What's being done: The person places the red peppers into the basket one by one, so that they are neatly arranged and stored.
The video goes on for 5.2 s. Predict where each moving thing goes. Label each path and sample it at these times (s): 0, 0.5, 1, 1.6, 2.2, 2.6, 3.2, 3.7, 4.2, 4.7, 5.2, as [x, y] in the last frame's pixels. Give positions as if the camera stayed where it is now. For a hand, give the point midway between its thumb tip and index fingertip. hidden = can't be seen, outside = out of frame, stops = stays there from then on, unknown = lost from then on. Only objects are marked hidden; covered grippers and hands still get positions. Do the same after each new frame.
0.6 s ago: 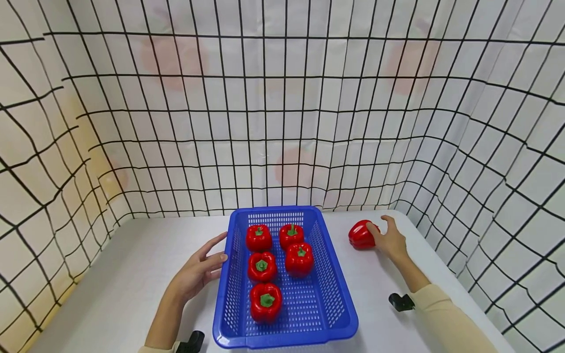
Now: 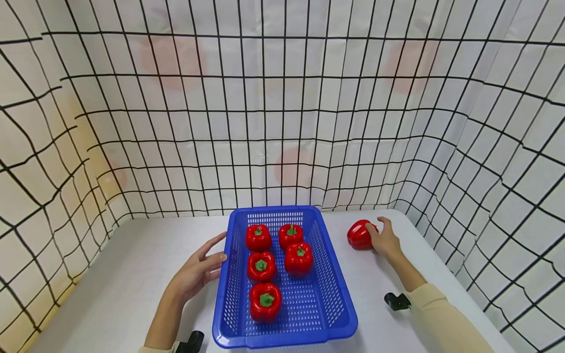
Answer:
red bell pepper: [359, 234] [357, 234] [354, 237] [352, 238] [352, 226] [344, 216] [326, 217] [310, 244] [303, 269] [302, 284] [301, 289]
right hand: [377, 222] [372, 222] [364, 228] [358, 233] [357, 220] [350, 210] [331, 211] [315, 238] [307, 262] [304, 278] [305, 285]

